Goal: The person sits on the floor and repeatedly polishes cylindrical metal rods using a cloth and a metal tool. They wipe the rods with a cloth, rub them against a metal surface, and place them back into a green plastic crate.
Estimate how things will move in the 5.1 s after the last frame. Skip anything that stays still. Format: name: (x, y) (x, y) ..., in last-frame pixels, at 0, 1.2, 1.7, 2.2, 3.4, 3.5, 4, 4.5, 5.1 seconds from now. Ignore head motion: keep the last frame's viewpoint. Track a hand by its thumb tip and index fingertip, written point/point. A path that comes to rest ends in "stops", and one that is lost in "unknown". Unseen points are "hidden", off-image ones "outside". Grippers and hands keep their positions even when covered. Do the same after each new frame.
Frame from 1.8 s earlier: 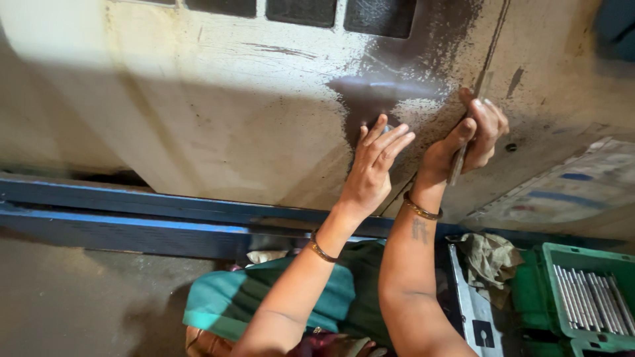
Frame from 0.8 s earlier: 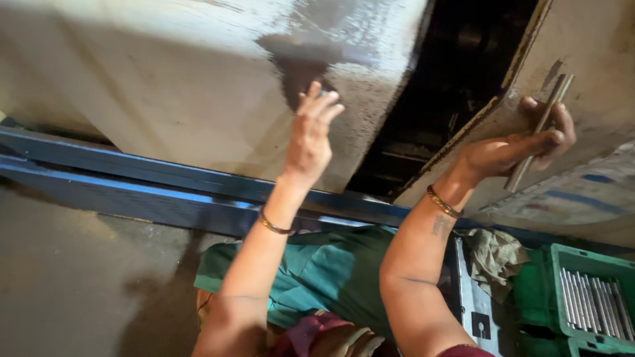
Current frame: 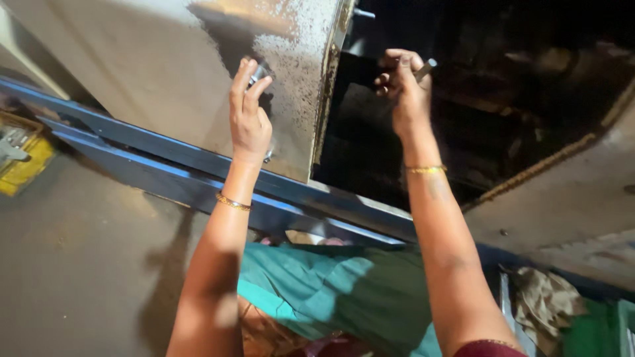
beige sliding machine door with metal handle: (189, 69) (185, 65) (185, 65) (185, 65) (185, 65) (185, 65) (155, 61) (162, 83) (198, 90)
dull steel rod: (415, 76) (387, 28) (374, 21) (366, 13) (361, 15) (362, 14) (352, 21) hidden hidden
shiny steel rod: (363, 13) (369, 45) (399, 38) (374, 24) (369, 24) (368, 25) (440, 50) hidden hidden
left hand: (252, 100)/(266, 78) (243, 108)/(259, 89) (248, 101)/(262, 87) (257, 93)/(268, 81) (252, 93)/(264, 81) (251, 93)/(263, 80) (230, 95)/(225, 64) (213, 100)/(198, 63) (269, 120)/(258, 79)
right hand: (407, 55)/(393, 52) (421, 14)/(387, 18) (389, 8)/(394, 11) (357, 7)/(382, 3) (347, 4)/(377, 1) (346, 8)/(376, 5) (422, 59)/(426, 66) outside outside

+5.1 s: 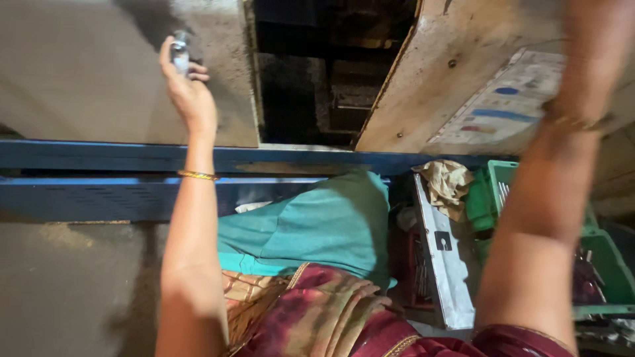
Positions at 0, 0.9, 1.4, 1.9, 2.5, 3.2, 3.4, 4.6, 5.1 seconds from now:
beige sliding machine door with metal handle: (114, 60) (236, 50) (231, 64) (218, 71) stops
shiny steel rod: hidden (437, 65) (406, 116) (386, 148) (367, 177) hidden hidden (419, 227) (383, 190)
small black U-shaped metal gauge: (443, 240) (443, 240) (443, 240) (443, 240) (443, 240) (443, 240) (443, 240) hidden (367, 193)
left hand: (193, 80)/(170, 38) (327, 104)/(321, 63) (333, 107)/(328, 63) (352, 185)/(347, 155) (365, 183)/(358, 162) (367, 189)/(362, 183) (365, 190)/(361, 187) (373, 200)/(376, 194) (363, 168)/(369, 186)
right hand: (553, 12)/outside (429, 61)/(445, 21) (408, 115)/(410, 93) unknown

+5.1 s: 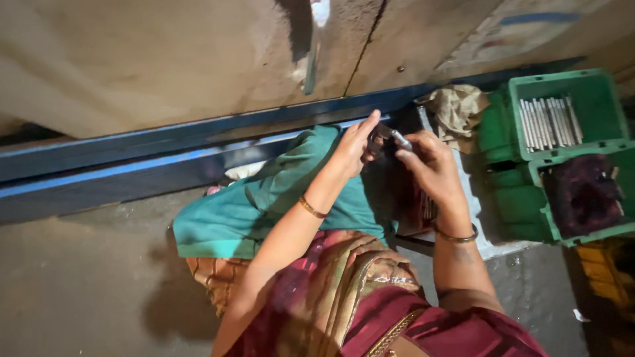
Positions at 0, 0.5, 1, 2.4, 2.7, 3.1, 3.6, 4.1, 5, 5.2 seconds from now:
shiny steel rod: (405, 143) (391, 148) (392, 150) (391, 148) (390, 149) (384, 149) (404, 145) (453, 182) hidden hidden
small black U-shaped metal gauge: (380, 138) (377, 137) (379, 140) (375, 139) (376, 139) (372, 142) (395, 169) (444, 191) (460, 194) (460, 194)
left hand: (376, 114)/(384, 133) (378, 110)/(379, 135) (381, 112)/(379, 136) (377, 111)/(376, 135) (378, 112)/(379, 136) (373, 114)/(373, 136) (387, 142)/(388, 154) (400, 170)/(405, 165) (398, 179)/(407, 178) (400, 181)/(409, 181)
right hand: (397, 153)/(400, 142) (394, 156)/(389, 144) (396, 157)/(388, 156) (392, 155)/(390, 149) (392, 153)/(389, 150) (387, 155)/(382, 156) (392, 162)/(400, 152) (442, 190)/(451, 186) (482, 138)/(482, 132) (479, 138)/(481, 133)

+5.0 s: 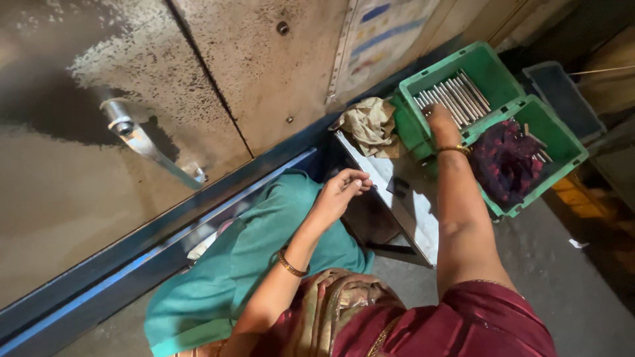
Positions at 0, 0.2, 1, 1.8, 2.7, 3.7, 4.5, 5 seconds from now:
beige rag: (368, 124) (368, 124) (368, 124) (369, 126) (329, 156) (332, 175) (345, 158) (380, 125)
left hand: (359, 181)/(367, 177) (361, 183)/(370, 178) (366, 169)/(374, 165) (362, 147)/(362, 135) (340, 124)/(353, 110) (337, 127)/(349, 121) (331, 132)/(358, 125) (330, 144)/(356, 141)
right hand: (419, 113)/(417, 107) (416, 115)/(417, 108) (394, 87)/(411, 56) (371, 96)/(379, 102) (332, 141)/(347, 116) (386, 137)/(358, 142) (363, 155)/(351, 130) (404, 91)/(399, 103)

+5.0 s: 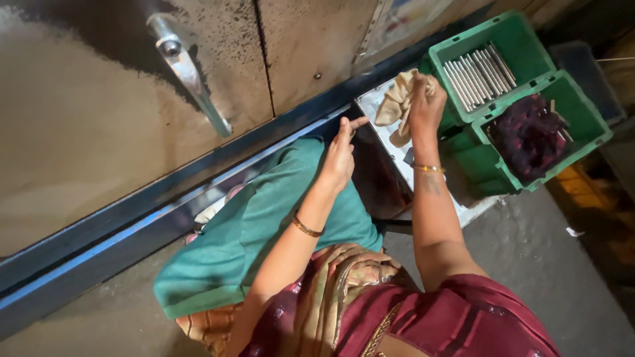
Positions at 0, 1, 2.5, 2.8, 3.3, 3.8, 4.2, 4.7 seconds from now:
beige rag: (402, 101) (383, 89) stops
dark navy and red patterned cloth: (529, 136) (529, 136) (358, 149) (358, 152) (325, 134) (291, 132) (292, 139) (310, 120)
steel rod: hidden hidden (534, 125) (537, 122) (373, 83) (287, 120) (336, 150) (300, 93)
left hand: (343, 121)/(367, 120) (337, 130)/(359, 129) (355, 132)/(337, 115) (351, 127)/(357, 122) (297, 109)/(327, 108) (291, 109)/(296, 106) (283, 106)/(285, 97) (312, 107)/(317, 113)
right hand: (419, 71)/(413, 84) (464, 92)/(477, 79) (524, 136)/(530, 134) (528, 131)/(531, 137) (403, 111)/(392, 117) (315, 141)/(315, 139) (349, 159)/(354, 166) (329, 124)/(327, 130)

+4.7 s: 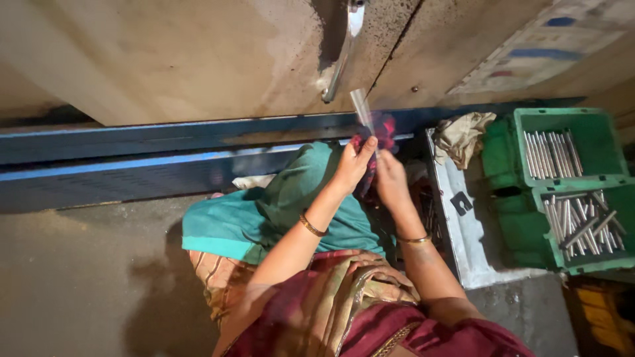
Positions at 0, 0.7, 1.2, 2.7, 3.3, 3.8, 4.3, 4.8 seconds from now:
dark navy and red patterned cloth: (374, 144) (391, 166) (388, 180) (558, 237) (549, 219) stops
steel rod: (367, 121) (410, 151) (493, 159) hidden (614, 192) (411, 124) (369, 109) (351, 1)
left hand: (372, 137)/(374, 144) (399, 174)/(392, 160) (396, 180)/(390, 167) (385, 189)/(393, 188) (398, 179)/(405, 177) (372, 165)/(378, 137) (347, 157)/(352, 147) (343, 107)/(349, 88)
right hand: (381, 158)/(376, 163) (409, 157)/(404, 146) (529, 154)/(508, 151) (573, 215)/(602, 223) (587, 191)/outside (426, 111)/(452, 76) (380, 97)/(399, 57) (337, 9)/outside

